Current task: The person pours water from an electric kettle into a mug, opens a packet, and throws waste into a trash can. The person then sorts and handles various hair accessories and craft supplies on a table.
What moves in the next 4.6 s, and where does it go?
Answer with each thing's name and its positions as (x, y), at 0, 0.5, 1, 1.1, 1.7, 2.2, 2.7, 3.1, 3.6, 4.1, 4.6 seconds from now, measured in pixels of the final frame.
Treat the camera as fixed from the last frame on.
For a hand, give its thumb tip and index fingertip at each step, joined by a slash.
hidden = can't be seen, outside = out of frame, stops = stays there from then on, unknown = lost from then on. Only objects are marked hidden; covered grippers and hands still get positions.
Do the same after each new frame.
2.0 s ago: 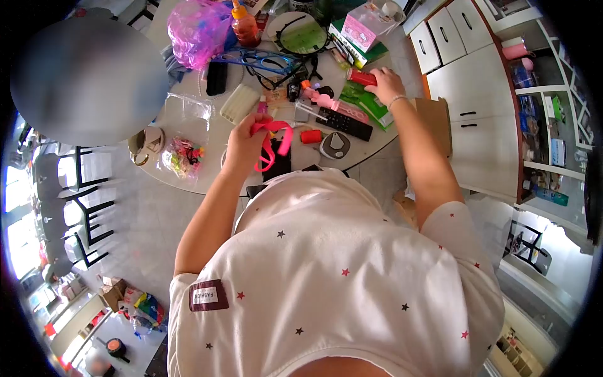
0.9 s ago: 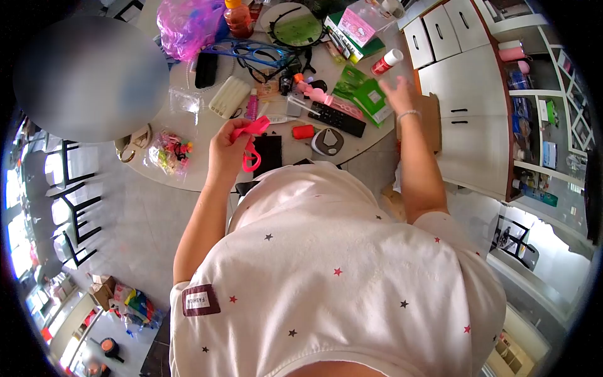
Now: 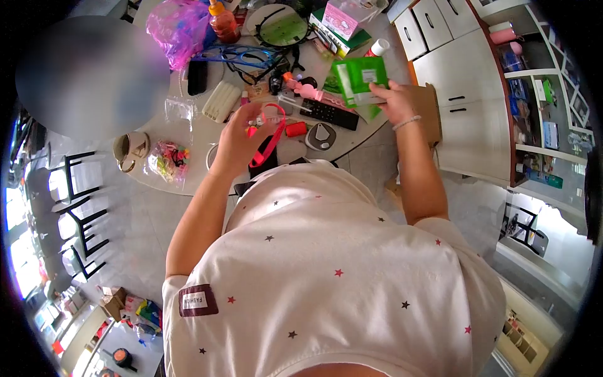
bright pink strap: (268, 135) (263, 147) stops
green and white packet: (362, 80) (267, 109) (270, 107) (276, 104) (276, 111) (246, 105) (296, 93) (370, 83) (364, 94) stops
light green and white sachet: (371, 111) (371, 111) (363, 89) (354, 85) (301, 90) hidden hidden hidden hidden hidden hidden
pink toy wand: (313, 93) (313, 93) (313, 93) (313, 93) (313, 93) (313, 93) (313, 93) (313, 93) (310, 93) (341, 68) (345, 73)
left hand: (271, 124)/(259, 104) (264, 103)/(260, 94) (258, 102)/(261, 91) (265, 98)/(271, 88) (265, 101)/(268, 89) (233, 99)/(237, 88) (287, 86)/(290, 75) (280, 97)/(273, 86) (252, 111)/(257, 107) (235, 120)/(241, 116) (236, 125)/(240, 121)
right hand: (371, 84)/(371, 80) (335, 96)/(341, 86) (369, 85)/(376, 81) (364, 77)/(367, 72) (309, 85)/(301, 87) (340, 83)/(353, 82) (324, 79)/(331, 73) (370, 81)/(376, 67) (323, 103)/(322, 89) (353, 72)/(352, 65) (329, 112)/(335, 97)

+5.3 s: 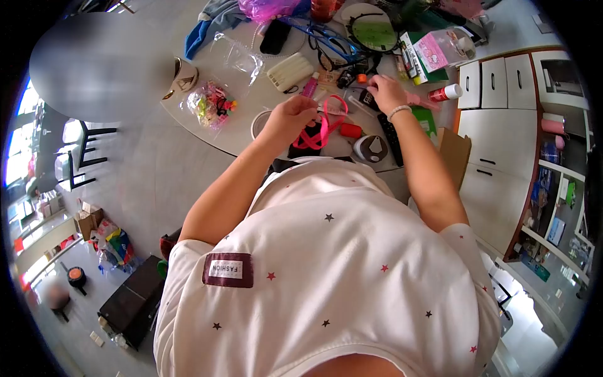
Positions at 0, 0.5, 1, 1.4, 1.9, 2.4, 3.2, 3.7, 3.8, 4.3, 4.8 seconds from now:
lavender hair clip: hidden (353, 85) (212, 89) (216, 99) stops
thin stick with yellow tip: hidden hidden hidden hidden (394, 97) (342, 97) (253, 157) (160, 239) (148, 256) (156, 279) (152, 278)
small white tube: hidden hidden hidden hidden hidden (337, 97) (254, 177) (163, 251) (152, 265) (156, 279) (153, 279)
slim white plastic applicator: (361, 107) (361, 107) (361, 107) (361, 107) (361, 107) (335, 124) (277, 166) (167, 239) (153, 255) (158, 276) (155, 275)
left hand: (314, 111)/(316, 107) (299, 107)/(302, 101) (221, 91)/(206, 83) (284, 100)/(283, 91) (321, 99)/(318, 97) (336, 104)/(340, 102) (268, 177)/(272, 171) (173, 250)/(175, 247) (160, 263)/(161, 260) (159, 279)/(160, 276) (156, 278)/(157, 277)
right hand: (369, 88)/(371, 82) (365, 90)/(365, 89) (337, 86)/(339, 87) (338, 82)/(341, 81) (390, 94)/(393, 94) (352, 97)/(354, 98) (278, 167)/(273, 167) (173, 247)/(177, 241) (158, 262)/(162, 258) (135, 275)/(138, 273) (117, 276)/(119, 273)

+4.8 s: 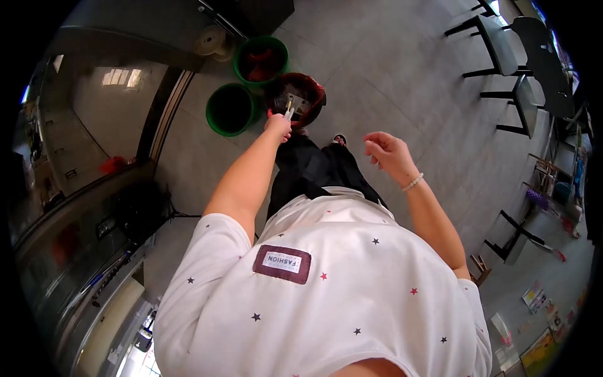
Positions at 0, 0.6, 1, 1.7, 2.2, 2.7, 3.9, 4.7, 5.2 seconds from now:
bright pink strap: (353, 354) (353, 354) (353, 354) (353, 354) (356, 354) (354, 350) (362, 365) stops
slim white plastic applicator: (291, 110) (294, 96) hidden hidden hidden hidden hidden hidden hidden
small magenta tube: (368, 349) (368, 349) (368, 349) (368, 349) (368, 349) (368, 349) (370, 348) (358, 363) (356, 362)
left hand: (288, 125)/(289, 125) (283, 106)/(279, 97) (320, 117)/(319, 118) (358, 323)/(359, 321) (376, 347)/(375, 346) (373, 354)/(374, 353) (376, 352)/(378, 350) (363, 346)/(366, 346) (370, 356)/(371, 355)
right hand: (368, 144)/(365, 143) (348, 134)/(350, 132) (369, 181)/(369, 178) (339, 343)/(337, 339) (354, 355)/(354, 361) (357, 358)/(358, 358) (369, 348)/(365, 348) (358, 359)/(359, 360) (359, 361)/(359, 360)

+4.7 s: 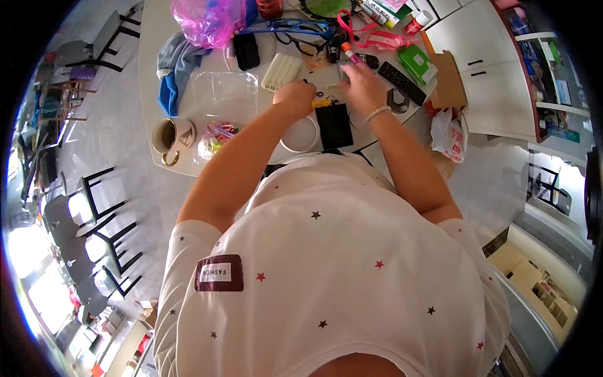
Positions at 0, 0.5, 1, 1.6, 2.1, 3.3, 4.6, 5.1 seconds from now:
yellow hair clip: (321, 103) (338, 81) (348, 65) stops
small dark hair tie: hidden (320, 94) (321, 94) (305, 81) (301, 93) (294, 87) hidden hidden
left hand: (310, 108)/(307, 99) (305, 85)/(304, 80) (298, 90)/(301, 84) (299, 89)/(300, 80) (300, 94)/(302, 86) (283, 81)/(285, 80) (231, 221)/(230, 214) (227, 286)/(226, 282)
right hand: (340, 84)/(344, 75) (345, 75)/(346, 69) (329, 92)/(329, 84) (309, 77)/(308, 78) (326, 93)/(327, 91) (318, 84)/(320, 84) (298, 56)/(303, 56) (306, 104)/(291, 97)

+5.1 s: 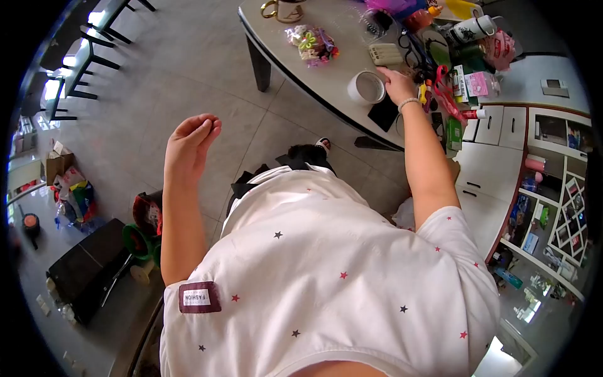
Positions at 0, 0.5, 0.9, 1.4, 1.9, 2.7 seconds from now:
left hand: (206, 121)/(209, 117) (135, 202)/(138, 196) (114, 250)/(114, 246) (112, 249)/(115, 246) (111, 248)/(116, 245) (111, 189)/(116, 189)
right hand: (390, 80)/(384, 69) (237, 60)/(239, 58) (106, 258)/(108, 259) (110, 240)/(112, 240) (102, 242)/(104, 239) (115, 201)/(122, 188)

